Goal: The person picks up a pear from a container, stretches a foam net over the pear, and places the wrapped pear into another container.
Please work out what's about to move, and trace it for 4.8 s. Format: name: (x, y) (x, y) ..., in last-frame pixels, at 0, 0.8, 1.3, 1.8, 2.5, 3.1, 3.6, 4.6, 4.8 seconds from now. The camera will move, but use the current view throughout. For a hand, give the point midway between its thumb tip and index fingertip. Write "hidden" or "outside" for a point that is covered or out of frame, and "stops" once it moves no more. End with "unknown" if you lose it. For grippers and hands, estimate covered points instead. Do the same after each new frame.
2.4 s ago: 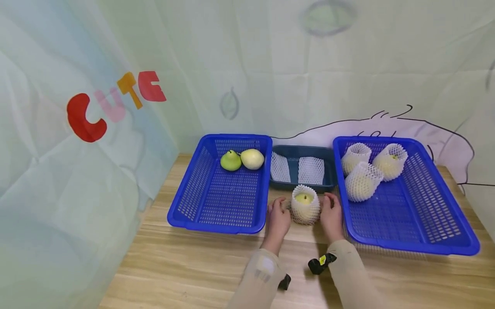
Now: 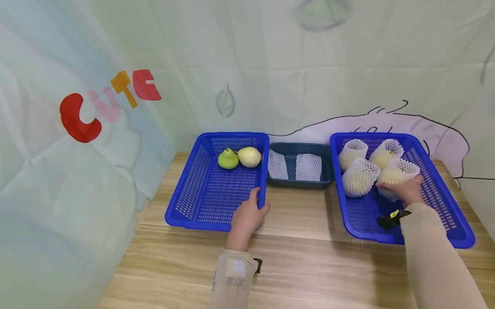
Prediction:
pale yellow pear: (249, 157) (249, 157) (249, 157) (249, 157) (252, 161) (259, 138) (275, 149) (300, 197) (300, 199)
left hand: (254, 194) (254, 194) (254, 194) (239, 155) (238, 158) (250, 137) (266, 148) (291, 194) (291, 197)

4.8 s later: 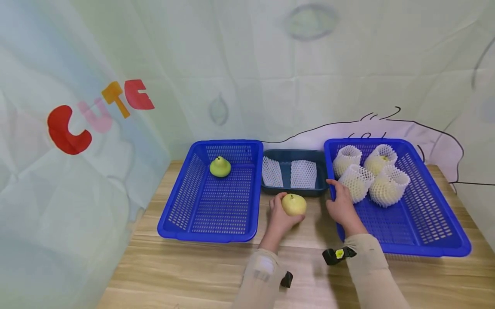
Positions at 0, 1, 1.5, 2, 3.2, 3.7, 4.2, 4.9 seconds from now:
white foam net: (303, 174) (303, 174) (303, 174) (303, 174) (300, 169) (293, 180) (291, 176) (294, 197)
left hand: (285, 204) (285, 200) (250, 204) (249, 206) (257, 194) (272, 190) (256, 184) (268, 194)
right hand: (319, 190) (319, 190) (319, 191) (293, 163) (299, 171) (291, 182) (309, 176) (301, 186)

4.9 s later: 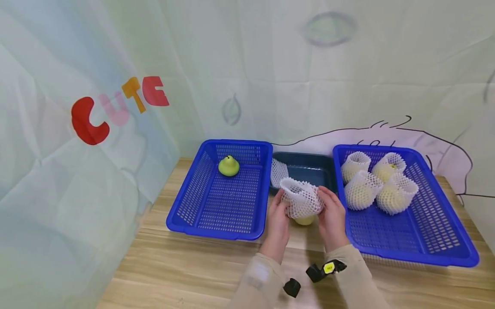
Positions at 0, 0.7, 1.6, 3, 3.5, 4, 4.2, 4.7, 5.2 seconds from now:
pale yellow pear: (304, 217) (304, 217) (304, 212) (366, 217) (365, 234) (374, 235) stops
white foam net: (302, 198) (304, 213) (304, 210) (365, 211) (365, 232) (374, 234) stops
left hand: (276, 194) (280, 204) (283, 208) (256, 206) stops
right hand: (309, 188) (308, 205) (298, 211) (353, 215) (355, 227) (340, 189) (318, 200) (324, 204) (324, 205)

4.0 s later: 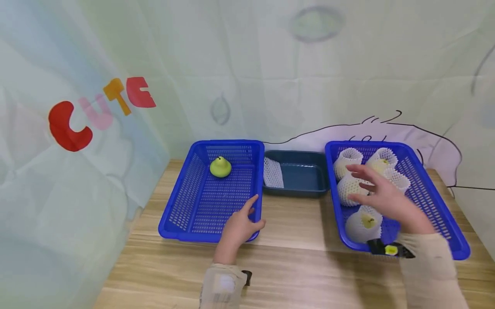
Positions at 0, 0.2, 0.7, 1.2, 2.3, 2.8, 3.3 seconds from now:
green pear: (220, 167) (220, 167) (220, 167) (227, 172) (268, 185) (294, 192) (299, 215)
right hand: (334, 182) (313, 195) (319, 199) (318, 199) (320, 196) stops

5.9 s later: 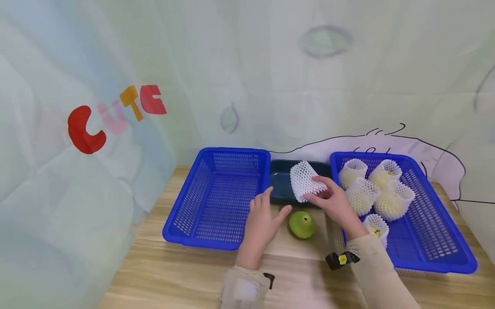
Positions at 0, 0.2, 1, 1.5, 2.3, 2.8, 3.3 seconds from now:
white foam net: (306, 181) (311, 189) (305, 182) (304, 189) (303, 216) (303, 217) hidden
left hand: (271, 199) (293, 197) (271, 195) (268, 201) (280, 211) (277, 217) unknown
right hand: (298, 185) (304, 190) (324, 194) (322, 196) (307, 211) (308, 218) unknown

